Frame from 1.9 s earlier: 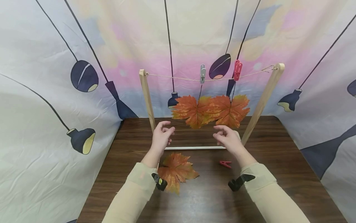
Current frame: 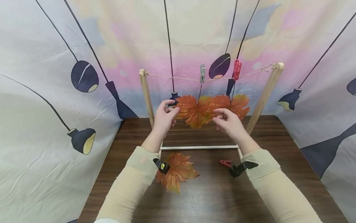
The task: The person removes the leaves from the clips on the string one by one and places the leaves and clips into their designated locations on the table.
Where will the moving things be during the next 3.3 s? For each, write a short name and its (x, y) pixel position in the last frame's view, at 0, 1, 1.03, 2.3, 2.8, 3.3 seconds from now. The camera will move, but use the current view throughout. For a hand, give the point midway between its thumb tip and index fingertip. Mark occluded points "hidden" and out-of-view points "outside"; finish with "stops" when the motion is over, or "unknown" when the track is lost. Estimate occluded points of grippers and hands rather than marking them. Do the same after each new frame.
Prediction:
left hand: (173, 104) (183, 96) (183, 96) (196, 91) (198, 89) (199, 90)
right hand: (209, 114) (209, 102) (209, 102) (205, 80) (202, 72) (200, 68)

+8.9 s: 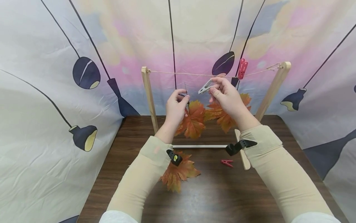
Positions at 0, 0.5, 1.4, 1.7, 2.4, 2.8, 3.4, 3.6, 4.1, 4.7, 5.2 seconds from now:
orange maple leaf: (192, 120) (191, 124) (186, 131) (187, 131) (183, 137) (183, 138) (184, 142) (183, 143) (182, 144) (179, 148) (177, 149)
gray clothespin: (206, 87) (204, 92) (204, 104) (203, 107) (206, 116) (207, 119) (210, 125) (210, 126) (211, 128) (212, 131) (213, 133)
left hand: (184, 93) (181, 97) (175, 104) (174, 106) (171, 111) (171, 113) (170, 117) (170, 118) (167, 119) (163, 124) (160, 126)
right hand: (206, 84) (205, 89) (204, 101) (205, 105) (207, 114) (207, 117) (210, 123) (211, 125) (212, 127) (213, 131) (214, 132)

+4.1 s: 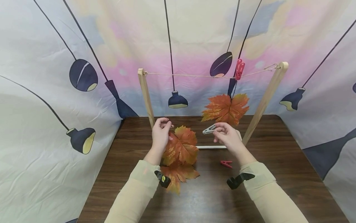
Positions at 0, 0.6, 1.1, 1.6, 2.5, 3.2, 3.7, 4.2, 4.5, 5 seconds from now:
orange maple leaf: (181, 146) (178, 149) (175, 150) (174, 153) (169, 159) (167, 161) (165, 164) (164, 166) (163, 167) (162, 168)
gray clothespin: (210, 129) (211, 132) (211, 134) (212, 135) (213, 138) (214, 141) (216, 146) (218, 147) stops
left hand: (165, 121) (161, 126) (158, 128) (156, 132) (147, 138) (143, 140) (141, 143) (140, 146) (139, 147) (137, 151)
right hand: (210, 128) (212, 132) (212, 133) (213, 135) (214, 137) (214, 141) (216, 145) (218, 148) stops

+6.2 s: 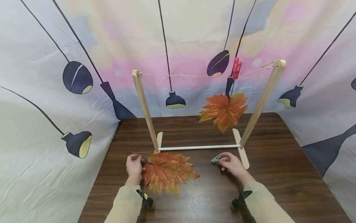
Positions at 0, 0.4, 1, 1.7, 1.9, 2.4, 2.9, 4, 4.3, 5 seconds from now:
left hand: (134, 156) (134, 158) (132, 160) (130, 159) (129, 159) (129, 159) (128, 159) (131, 155) (131, 154) (133, 149)
right hand: (216, 159) (215, 160) (216, 161) (217, 162) (218, 162) (218, 163) (219, 164) (219, 161) (221, 159) (224, 153)

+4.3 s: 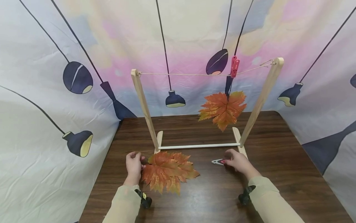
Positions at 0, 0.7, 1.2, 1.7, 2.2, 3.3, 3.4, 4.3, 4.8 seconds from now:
left hand: (132, 153) (133, 148) (133, 146) (135, 141) (134, 135) (137, 131) (138, 131) (153, 128) (158, 125)
right hand: (221, 158) (224, 152) (224, 147) (225, 140) (229, 132) (234, 123) (234, 122) (238, 116) (240, 113)

